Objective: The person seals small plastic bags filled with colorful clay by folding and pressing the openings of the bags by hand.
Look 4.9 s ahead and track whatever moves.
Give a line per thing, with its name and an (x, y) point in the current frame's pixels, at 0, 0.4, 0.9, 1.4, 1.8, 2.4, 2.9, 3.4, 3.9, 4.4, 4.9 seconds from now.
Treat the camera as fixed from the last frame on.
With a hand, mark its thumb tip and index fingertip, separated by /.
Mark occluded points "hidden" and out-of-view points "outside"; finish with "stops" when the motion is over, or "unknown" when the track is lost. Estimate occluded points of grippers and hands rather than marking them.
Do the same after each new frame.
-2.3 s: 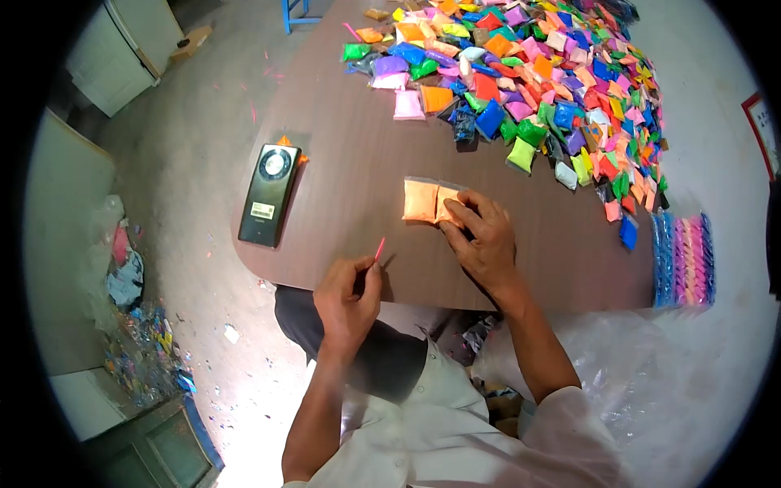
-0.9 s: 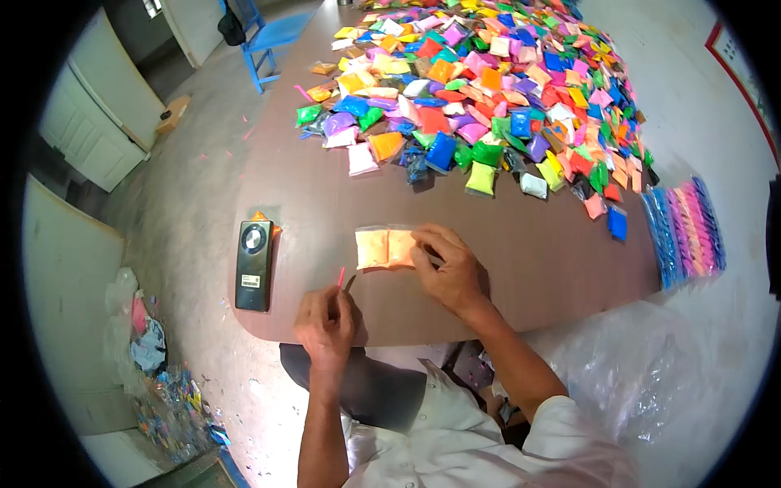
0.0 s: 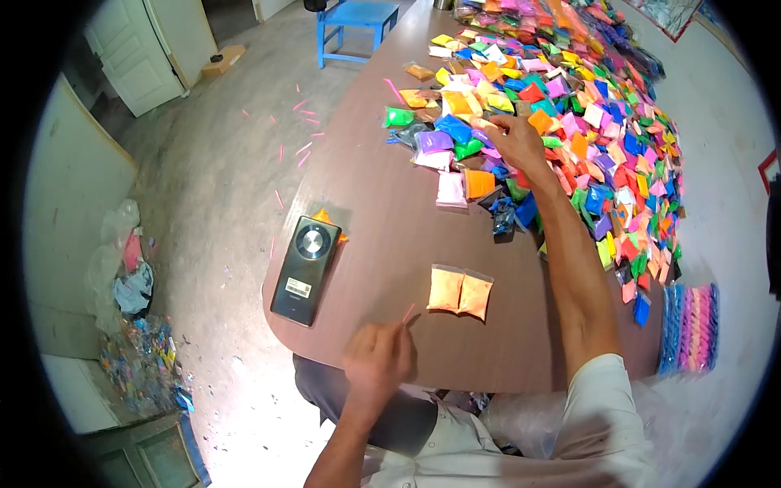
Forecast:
pink plastic clay knife: (405, 318) (399, 317) (380, 325) stops
small bag of peach clay: (487, 124) (515, 161) (491, 367) (471, 389) (477, 375) (480, 375) (477, 368) (490, 366) (481, 377) (476, 371) (471, 368)
left hand: (400, 329)/(398, 327) (395, 331)/(394, 328) (458, 378)/(454, 371) (463, 378)/(460, 385) (478, 378)/(469, 378) (483, 387)/(474, 380) (477, 383)/(460, 388) (476, 388)/(463, 388) (475, 390)/(462, 386) (466, 369)/(464, 370) (461, 357)/(461, 353)
right hand: (486, 128)/(491, 125) (530, 168)/(530, 163) (499, 377)/(506, 369) (483, 376)/(481, 365) (490, 367)/(484, 360) (493, 366)/(480, 364) (487, 364)/(478, 354) (500, 361)/(492, 353) (490, 372)/(483, 364) (487, 360)/(482, 358) (476, 356)/(475, 352)

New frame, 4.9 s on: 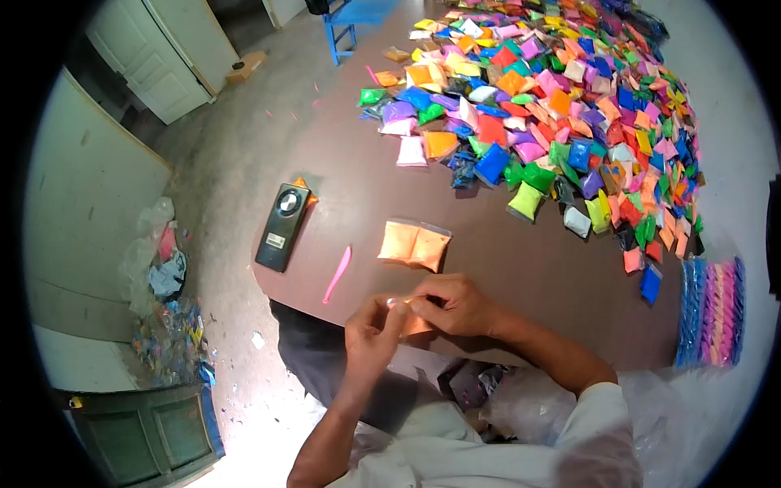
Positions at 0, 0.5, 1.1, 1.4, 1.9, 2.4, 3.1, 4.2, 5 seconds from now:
small bag of peach clay: (412, 317) (419, 314) (415, 305) (414, 299) (418, 299) (419, 298) (420, 298) (416, 315) (413, 308)
left hand: (399, 303)/(404, 302) (408, 298)/(411, 306) (413, 304)/(414, 306) (418, 310)/(414, 311) (424, 317)/(416, 312) (423, 315)/(419, 312) (416, 316)/(408, 306) (406, 306)/(407, 309) (413, 313)/(413, 304)
right hand: (416, 304)/(420, 303) (425, 301)/(426, 302) (426, 296)/(422, 292) (425, 292)/(418, 291) (429, 292)/(423, 289) (430, 296)/(420, 287) (432, 294)/(423, 286) (425, 304)/(420, 300) (422, 303)/(418, 293)

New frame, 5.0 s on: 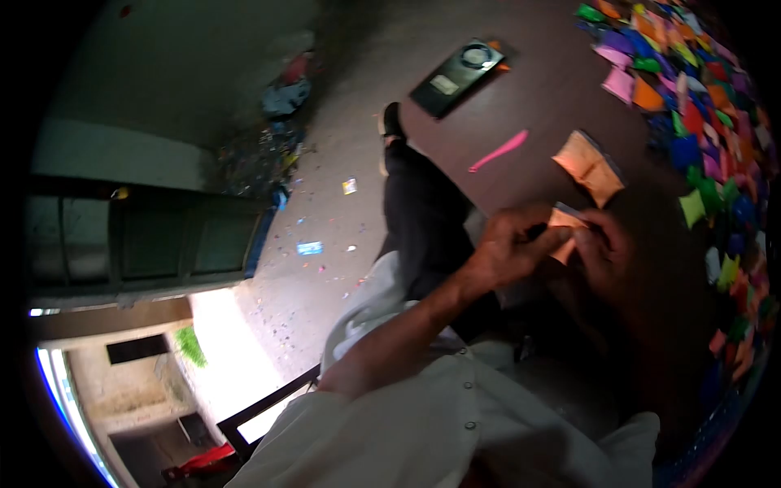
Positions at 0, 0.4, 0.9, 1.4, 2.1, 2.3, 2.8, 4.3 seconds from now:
small bag of peach clay: (565, 232) (570, 226) (579, 221) (577, 224) (570, 230) (573, 233) (565, 237) (571, 229)
right hand: (580, 233)/(579, 220) (585, 230)/(582, 219) (595, 223)/(591, 209) (587, 232)/(586, 214) (584, 235)/(583, 221) (583, 236)/(584, 224) (579, 237)/(578, 227) (580, 237)/(579, 216)

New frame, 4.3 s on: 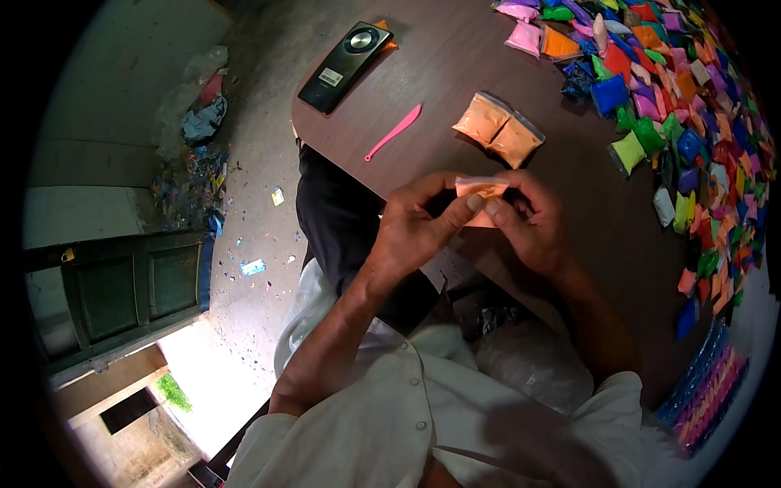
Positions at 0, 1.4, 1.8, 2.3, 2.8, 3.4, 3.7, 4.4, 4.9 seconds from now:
small bag of peach clay: (481, 200) (480, 185) (484, 183) (487, 184) (484, 188) (482, 193) (481, 198) (476, 206) (473, 210)
left hand: (477, 197)/(476, 189) (476, 208)/(476, 186) (480, 215)/(482, 190) (482, 208)/(479, 177) (482, 210)/(479, 187) (480, 210)/(480, 199) (476, 207)/(476, 195) (470, 201)/(473, 195) (466, 196)/(472, 190)

